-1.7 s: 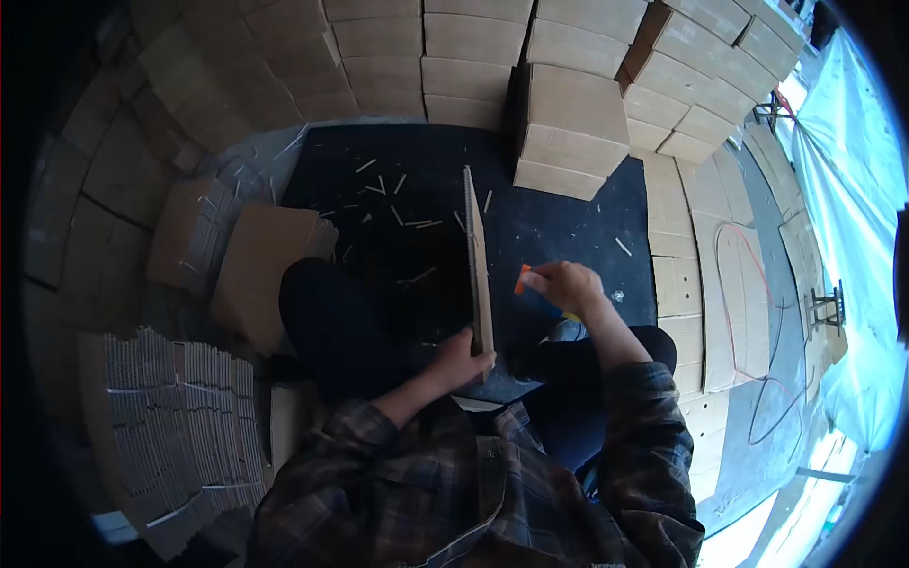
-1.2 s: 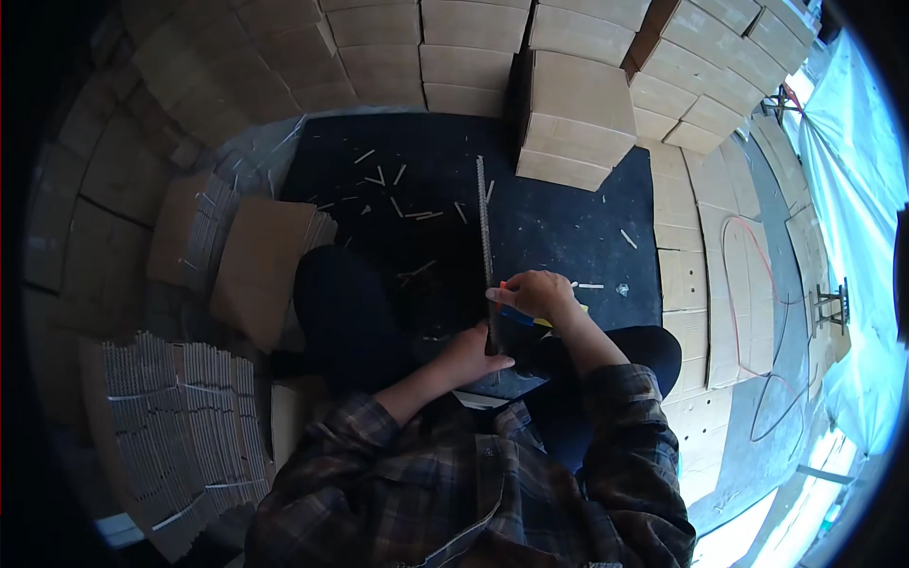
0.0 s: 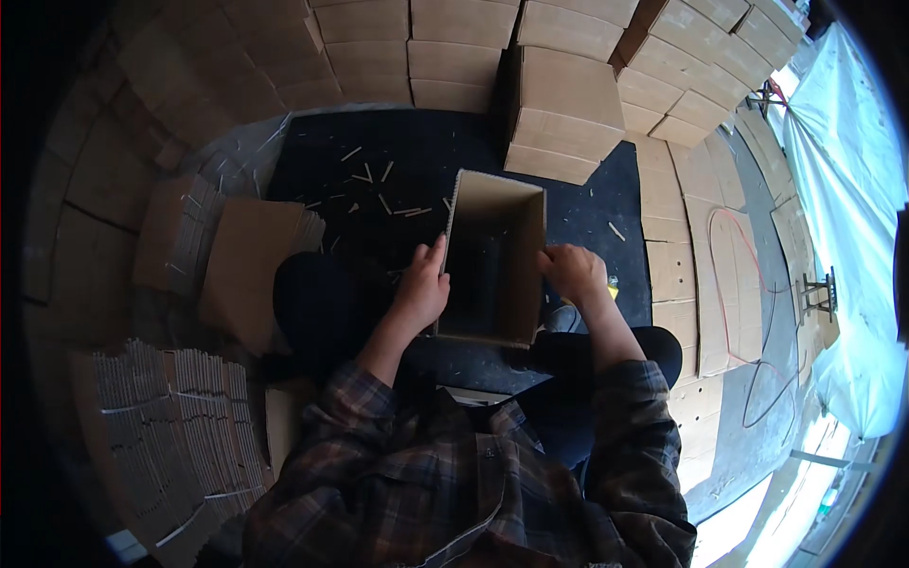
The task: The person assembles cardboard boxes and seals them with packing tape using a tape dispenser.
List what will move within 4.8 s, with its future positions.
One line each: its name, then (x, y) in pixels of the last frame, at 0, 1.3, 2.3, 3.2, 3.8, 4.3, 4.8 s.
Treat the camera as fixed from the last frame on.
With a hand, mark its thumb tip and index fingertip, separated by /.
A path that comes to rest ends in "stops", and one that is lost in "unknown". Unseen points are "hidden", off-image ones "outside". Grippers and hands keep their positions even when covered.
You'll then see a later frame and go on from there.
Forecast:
brown cardboard box: (491, 260) (479, 260) (472, 264) stops
blue and orange tape dispenser: (585, 281) (561, 274) (557, 274) (552, 282) (554, 281) (535, 271) (469, 214)
left hand: (446, 276)/(443, 234) (490, 300)/(480, 290) (526, 231)/(516, 229) (449, 245)/(439, 219) (475, 262)/(464, 232) (478, 286)/(470, 254) (480, 286)/(470, 255)
right hand: (539, 254)/(544, 260) (524, 253)/(531, 261) (508, 258)/(519, 263) (497, 260)/(513, 268) (493, 263)/(509, 270) (514, 267)/(522, 257) (479, 207)/(487, 197)

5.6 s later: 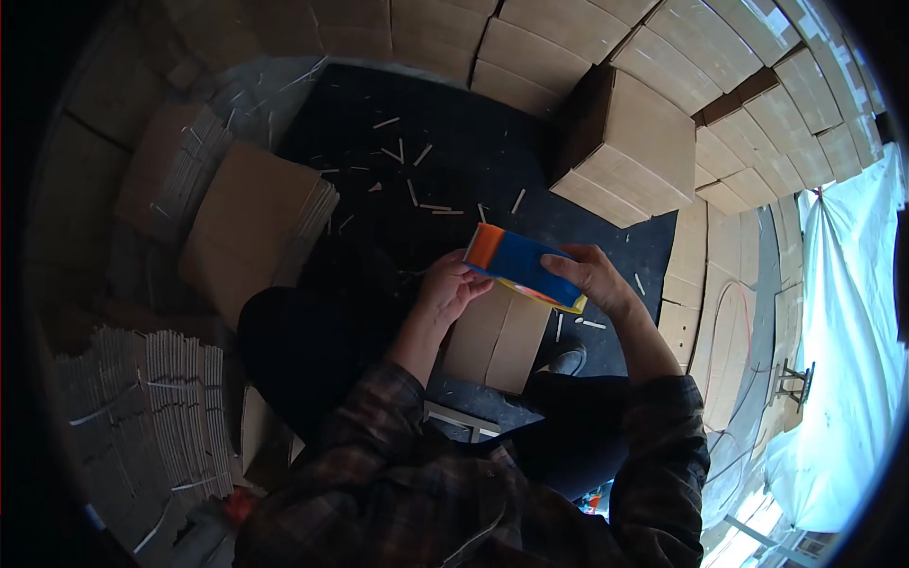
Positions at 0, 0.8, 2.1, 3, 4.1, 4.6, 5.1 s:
brown cardboard box: (500, 324) (500, 324) (511, 313) (511, 309) stops
blue and orange tape dispenser: (523, 267) (527, 272) (539, 276) (545, 280) (625, 312) (626, 314) (584, 303)
left hand: (475, 246)/(482, 250) (454, 240)/(456, 245) (526, 357)/(515, 303) (509, 379)/(540, 332) (525, 368)/(542, 352) stops
right hand: (543, 258)/(551, 255) (529, 254)/(546, 265) (530, 248)/(550, 263) (523, 261)/(550, 271) (640, 317)/(638, 312) (636, 315)/(637, 315) (580, 296)/(591, 296)

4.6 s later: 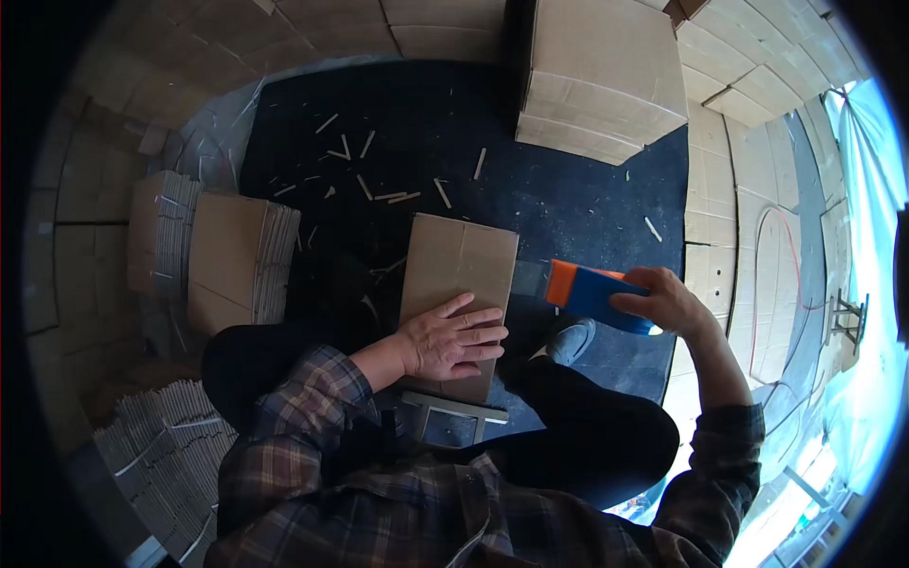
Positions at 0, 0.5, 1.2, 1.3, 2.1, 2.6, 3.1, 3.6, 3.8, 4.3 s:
brown cardboard box: (457, 301) (457, 301) (441, 322) (441, 322) (441, 322) (441, 322) (463, 298) (457, 304) (445, 322) (451, 323)
blue and orange tape dispenser: (599, 297) (548, 284) (575, 310) (580, 335) (470, 401) (457, 401) (457, 377) (458, 376) (467, 379) (486, 398)
left hand: (479, 374)/(497, 353) (475, 373)/(499, 351) (479, 348)/(492, 327) (454, 332)/(463, 308) (409, 340)/(424, 340) (364, 317)/(369, 326) (408, 314)/(409, 313) (393, 320)/(420, 320) (407, 344)/(397, 316) (452, 376)/(408, 312)
right hand: (610, 300)/(620, 293) (537, 278)/(559, 273) (576, 306)/(600, 302) (590, 345)/(611, 327) (481, 416)/(505, 380) (447, 400)/(489, 389) (439, 371)/(485, 364) (438, 367)/(486, 362) (440, 375)/(490, 357) (474, 411)/(505, 374)

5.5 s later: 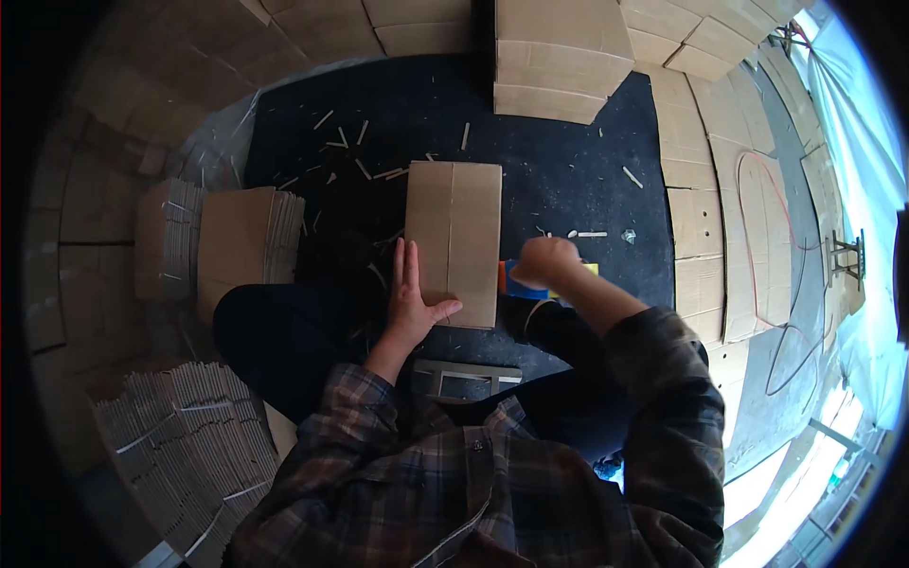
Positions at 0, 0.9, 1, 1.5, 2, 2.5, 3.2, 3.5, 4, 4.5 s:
brown cardboard box: (452, 243) (458, 243) (460, 246) (454, 245) (469, 230) (453, 235) stops
blue and orange tape dispenser: (537, 280) (551, 203) (555, 203) (499, 138) (589, 239) (606, 207) (527, 250) (505, 250) (442, 242) (415, 237)
left hand: (457, 304)/(410, 238) (413, 181)/(432, 185) (408, 192)/(427, 199) (414, 298)/(436, 307) (403, 210)/(390, 194) (381, 209)/(367, 189) (435, 217)/(480, 225) (448, 217)/(461, 221) (354, 212)/(360, 215) (342, 216)/(350, 220)
right hand: (524, 268)/(532, 264) (516, 206)/(519, 202) (515, 203)/(525, 198) (481, 158)/(495, 136) (560, 244)/(583, 238) (613, 199)/(628, 213) (543, 242)/(559, 244) (504, 239)/(536, 239) (432, 230)/(473, 234) (397, 223)/(443, 227)

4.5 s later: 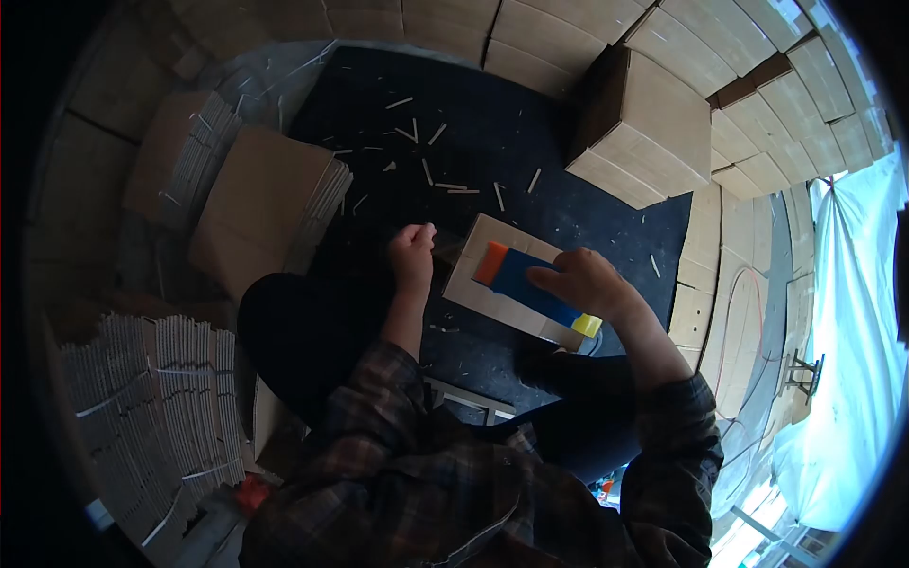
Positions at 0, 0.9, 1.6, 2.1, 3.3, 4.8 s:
brown cardboard box: (523, 281) (519, 281) (523, 282) (541, 291) (562, 293) (564, 287)
blue and orange tape dispenser: (534, 285) (517, 271) (525, 273) (540, 283) (632, 329) (611, 325)
left hand: (429, 223)/(434, 231) (459, 241)/(458, 244) (444, 244)/(464, 249) (503, 301)/(488, 233) (585, 359)/(595, 294) (583, 353)/(595, 294)
right hand: (529, 269)/(555, 283) (505, 254)/(539, 266) (502, 256)/(534, 261) (519, 273)/(549, 270) (634, 330)/(640, 323) (583, 311)/(585, 307)

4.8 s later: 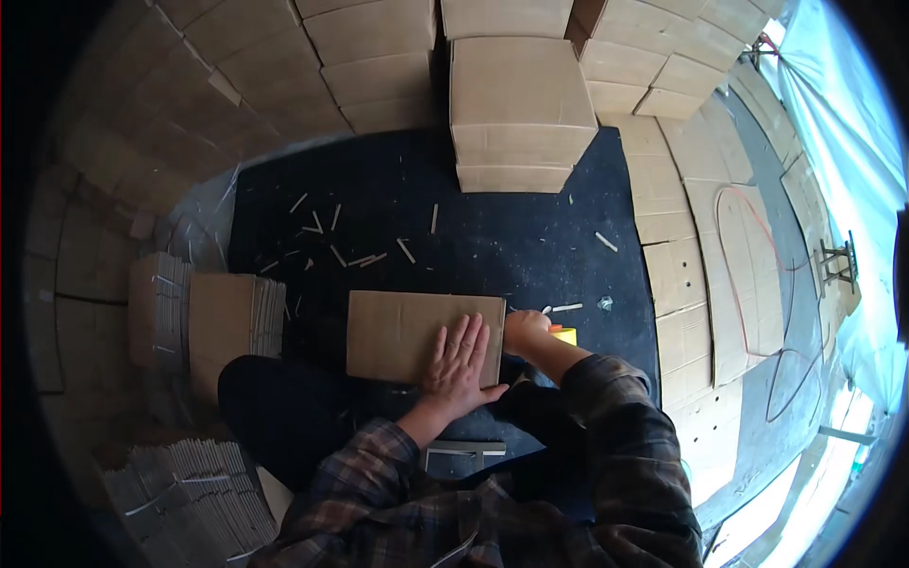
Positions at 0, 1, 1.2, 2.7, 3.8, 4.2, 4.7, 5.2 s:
brown cardboard box: (425, 338) (428, 333) (440, 328) (532, 45) stops
blue and orange tape dispenser: (550, 338) (561, 358) (574, 358) (643, 130) (612, 233) (547, 324) (498, 327) (501, 328)
flattened cardboard box: (222, 329) (222, 329) (222, 329) (222, 329) (222, 329) (222, 329) (224, 344) (166, 317)
left hand: (502, 388)/(483, 325) (366, 327)/(358, 327) (368, 338)/(354, 324) (479, 57)/(439, 11) (459, 119)/(452, 52) (231, 327)/(205, 309) (254, 405)/(238, 395) (163, 382)/(162, 382)
right hand: (509, 336)/(515, 329) (493, 369)/(504, 356) (513, 363)/(521, 345) (605, 111)/(615, 92) (610, 213)/(619, 207) (547, 304)/(557, 294) (491, 309)/(508, 299) (485, 315)/(499, 289)

